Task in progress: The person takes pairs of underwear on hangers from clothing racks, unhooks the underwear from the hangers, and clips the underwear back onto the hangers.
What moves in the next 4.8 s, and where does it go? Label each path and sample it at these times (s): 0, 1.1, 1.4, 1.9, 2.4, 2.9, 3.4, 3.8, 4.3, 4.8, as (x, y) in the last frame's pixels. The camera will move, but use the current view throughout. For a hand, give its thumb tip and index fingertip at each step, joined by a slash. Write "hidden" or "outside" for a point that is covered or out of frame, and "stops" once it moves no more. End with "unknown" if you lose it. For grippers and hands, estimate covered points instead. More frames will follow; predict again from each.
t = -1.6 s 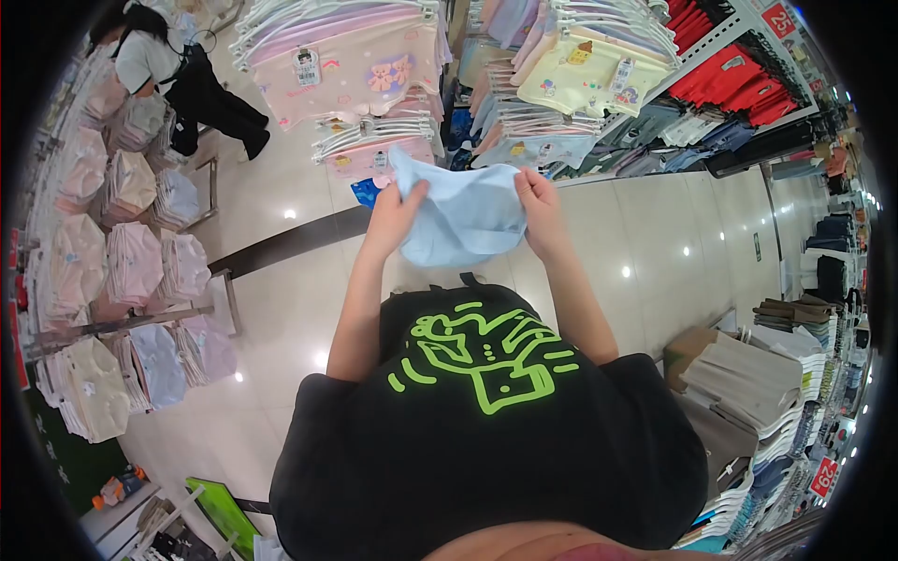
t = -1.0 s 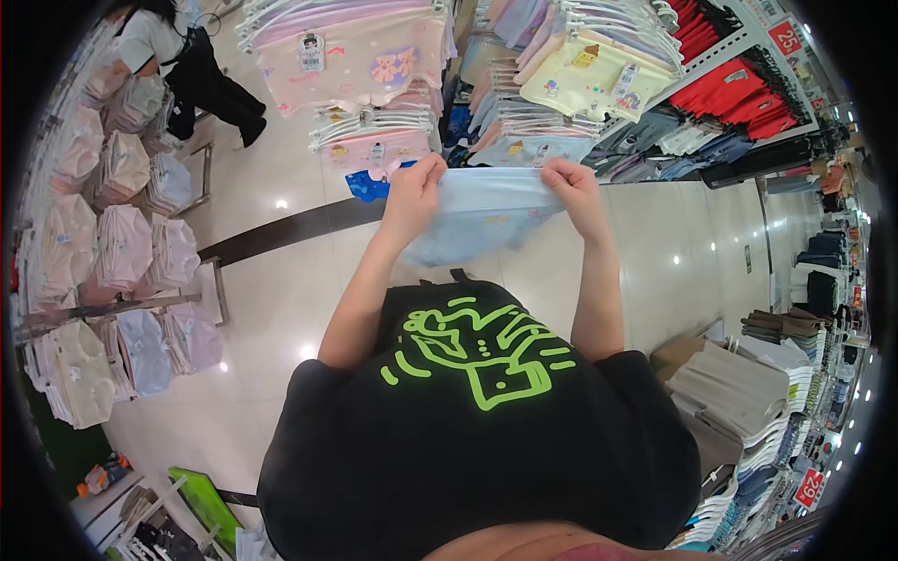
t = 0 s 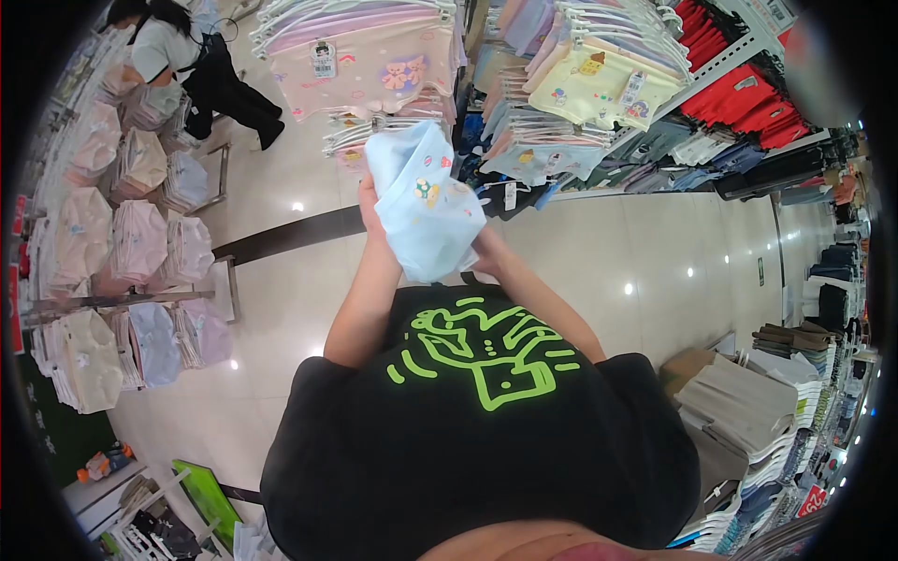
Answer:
light blue printed underwear: (425, 203) (442, 232) (404, 223) (447, 230) (482, 220) (485, 219) (469, 204) (399, 223) (330, 297) (323, 297)
left hand: (375, 161)/(413, 147) (436, 182)/(451, 175) (352, 143)/(360, 135) (320, 210)/(334, 204) (344, 242)/(371, 234) (366, 216)/(365, 206) (349, 189)/(351, 183) (317, 198)/(323, 197) (305, 273)/(307, 266) (285, 286)/(290, 282)
right hand: (460, 212)/(441, 208) (486, 243)/(481, 222) (480, 263)/(474, 247) (559, 206)/(567, 204) (594, 195)/(591, 186) (604, 200)/(606, 193) (584, 190)/(593, 183) (490, 190)/(493, 182) (395, 141)/(394, 127) (395, 139)/(396, 132)

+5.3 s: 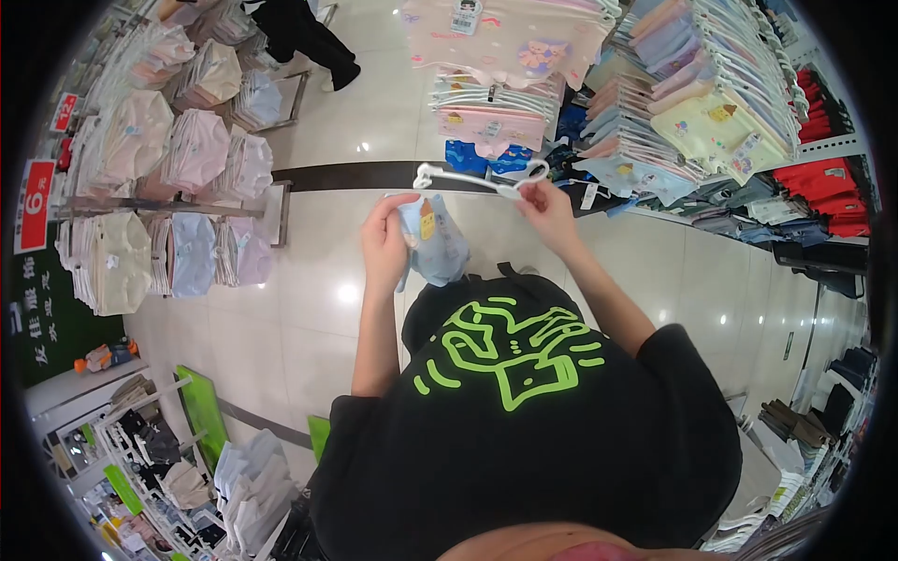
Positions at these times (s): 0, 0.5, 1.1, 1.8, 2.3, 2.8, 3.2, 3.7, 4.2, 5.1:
light blue printed underwear: (436, 241) (502, 226) (557, 246) (544, 246) (546, 242) (547, 247) (551, 252) (537, 251) (501, 237) (521, 207)
white plastic clip hanger: (502, 187) (548, 203) (592, 225) (595, 227) (594, 222) (594, 225) (599, 229) (619, 247) (591, 207) (513, 140)
left hand: (398, 211)/(413, 204) (494, 198)/(499, 189) (545, 221)/(561, 210) (543, 211)/(539, 202) (546, 204)/(532, 190) (553, 208)/(542, 204) (560, 219)/(552, 203) (534, 202)/(516, 195) (457, 171)/(462, 171) (411, 174)/(411, 160)
right hand: (515, 201)/(520, 192) (557, 223)/(587, 199) (573, 229)/(582, 213) (569, 209)/(571, 206) (568, 208)/(568, 206) (564, 215)/(566, 213) (564, 217)/(570, 201) (618, 190)/(601, 175) (530, 193)/(518, 188) (621, 189)/(622, 180)

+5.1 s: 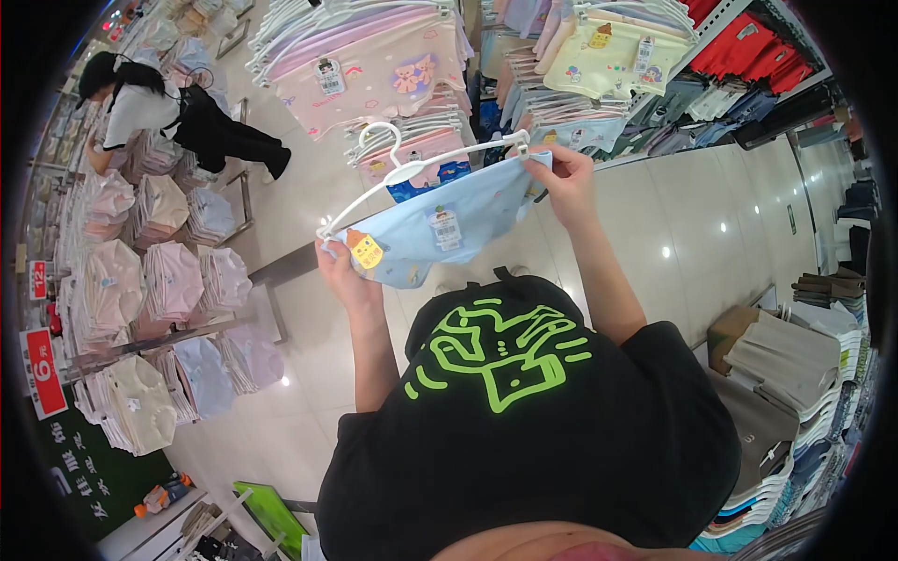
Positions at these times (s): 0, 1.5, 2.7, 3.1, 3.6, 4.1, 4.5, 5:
light blue printed underwear: (442, 224) (472, 212) (514, 232) (518, 245) (511, 221) (493, 198) (515, 221) (530, 182)
white plastic clip hanger: (407, 170) (432, 189) (448, 224) (435, 234) (471, 181) (496, 133) (524, 172) (512, 137)
left hand: (340, 238)/(334, 226) (370, 225)/(363, 217) (500, 202)/(492, 197) (512, 205)/(507, 191) (454, 192)/(433, 170) (384, 172)/(400, 174) (434, 183)/(439, 193) (358, 140)/(360, 135)
right hand: (526, 162)/(524, 154) (519, 166)/(532, 166) (518, 199)/(511, 193) (525, 202)/(522, 189) (569, 171)/(573, 159) (591, 162)/(587, 156) (561, 195)/(558, 191) (537, 154)/(541, 160)

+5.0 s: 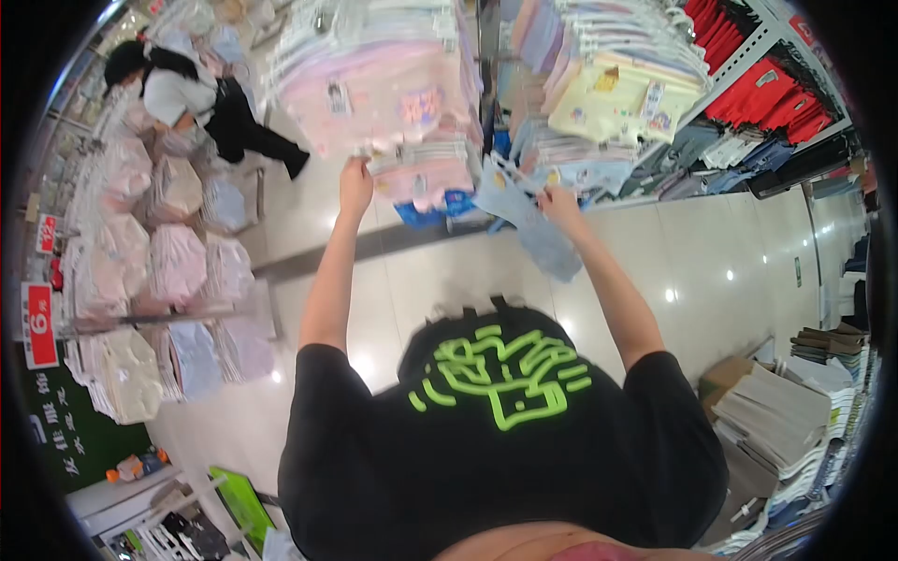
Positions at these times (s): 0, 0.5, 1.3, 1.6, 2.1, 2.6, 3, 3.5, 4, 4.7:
light blue printed underwear: (526, 220) (522, 186) hidden hidden hidden hidden hidden hidden hidden hidden
white plastic clip hanger: (514, 174) (494, 130) hidden hidden hidden hidden hidden hidden hidden hidden
left hand: (364, 161)/(368, 156) (384, 138)/(387, 131) (394, 153)/(397, 142) (400, 149)/(398, 142) (379, 242)/(375, 232) (467, 256)/(474, 252) (511, 127)/(512, 118) (535, 123)/(538, 120) (539, 106)/(537, 103) (508, 160)/(505, 163)
right hand: (536, 194)/(540, 200) (503, 139)/(506, 138) (426, 135)/(415, 128) (435, 136)/(424, 129) (507, 220)/(500, 210) (589, 345)/(587, 348) (593, 329)/(587, 327) (583, 355)/(582, 356) (619, 293)/(615, 292) (621, 289)/(616, 288)

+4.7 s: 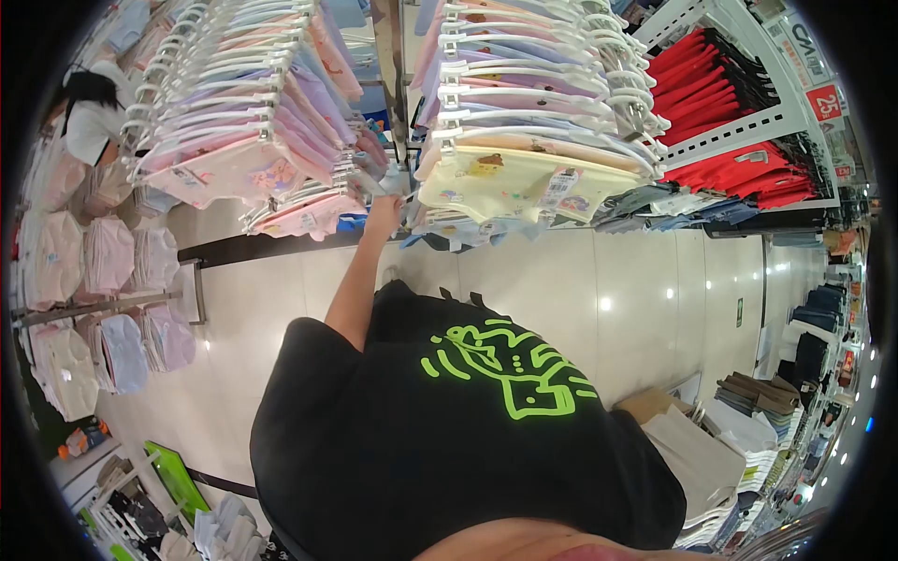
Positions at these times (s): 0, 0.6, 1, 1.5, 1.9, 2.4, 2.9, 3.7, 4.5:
light blue cartoon boyshort underwear: (390, 182) (369, 278) (375, 378) (393, 448) (423, 392) (464, 412) (471, 413) (433, 376) (459, 400)
white plastic clip hanger: (376, 182) (355, 256) (348, 301) (344, 328) (400, 268) (539, 260) (535, 316) (442, 262) (476, 310)
left hand: (400, 201)/(398, 204) (342, 318)/(341, 314) (312, 404)/(313, 397) (371, 435)/(395, 383) (443, 467)/(462, 411) (453, 504)/(449, 461) (525, 461)/(544, 452) (410, 402)/(413, 353) (382, 389)/(405, 374)
right hand: (518, 336)/(514, 334) (495, 301)/(495, 299) (366, 348)/(364, 314) (342, 423)/(386, 396) (378, 323)/(440, 311) (523, 307)/(504, 327) (584, 330)/(557, 374) (426, 289)/(457, 297) (494, 313)/(515, 311)

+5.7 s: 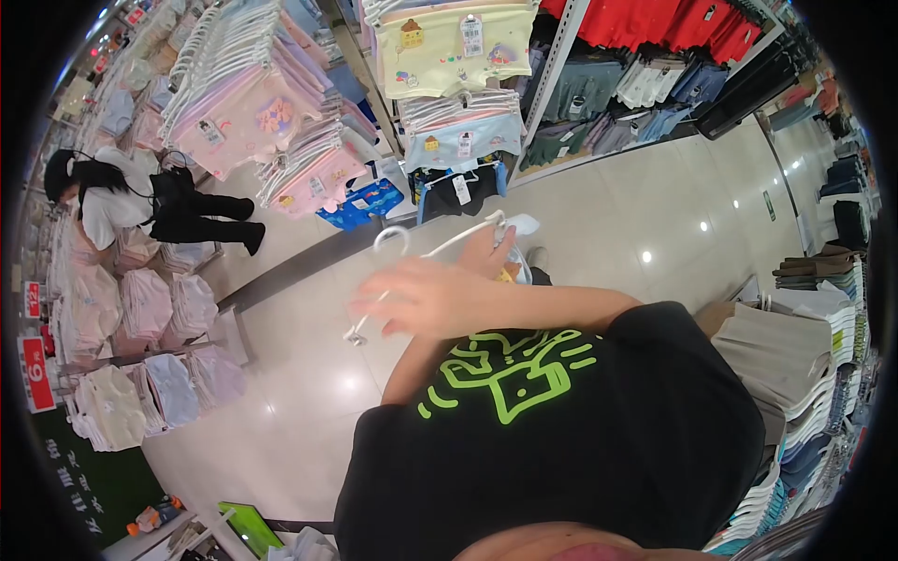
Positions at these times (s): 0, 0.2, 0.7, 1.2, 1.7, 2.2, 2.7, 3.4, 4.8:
light blue cartoon boyshort underwear: (514, 259) (492, 281) (482, 241) (470, 267) (472, 262) (473, 267) (464, 278) (467, 283) (478, 257)
white plastic clip hanger: (410, 269) (398, 273) (454, 139) (462, 123) stops
left hand: (515, 242)/(503, 238) (483, 227)/(476, 218) (485, 208)/(481, 222) (456, 245)/(458, 257) (459, 241)/(458, 252) (462, 239)/(462, 249) (463, 247)/(459, 254) (473, 258)/(466, 265) (479, 225)/(483, 234)
right hand: (392, 328)/(367, 308) (471, 219)/(460, 195) (520, 140)/(519, 131) (514, 119)/(514, 110) (509, 121)/(512, 110) (525, 226)/(528, 222) (541, 274)/(543, 273) (552, 299)/(556, 299) (535, 268)/(539, 269)

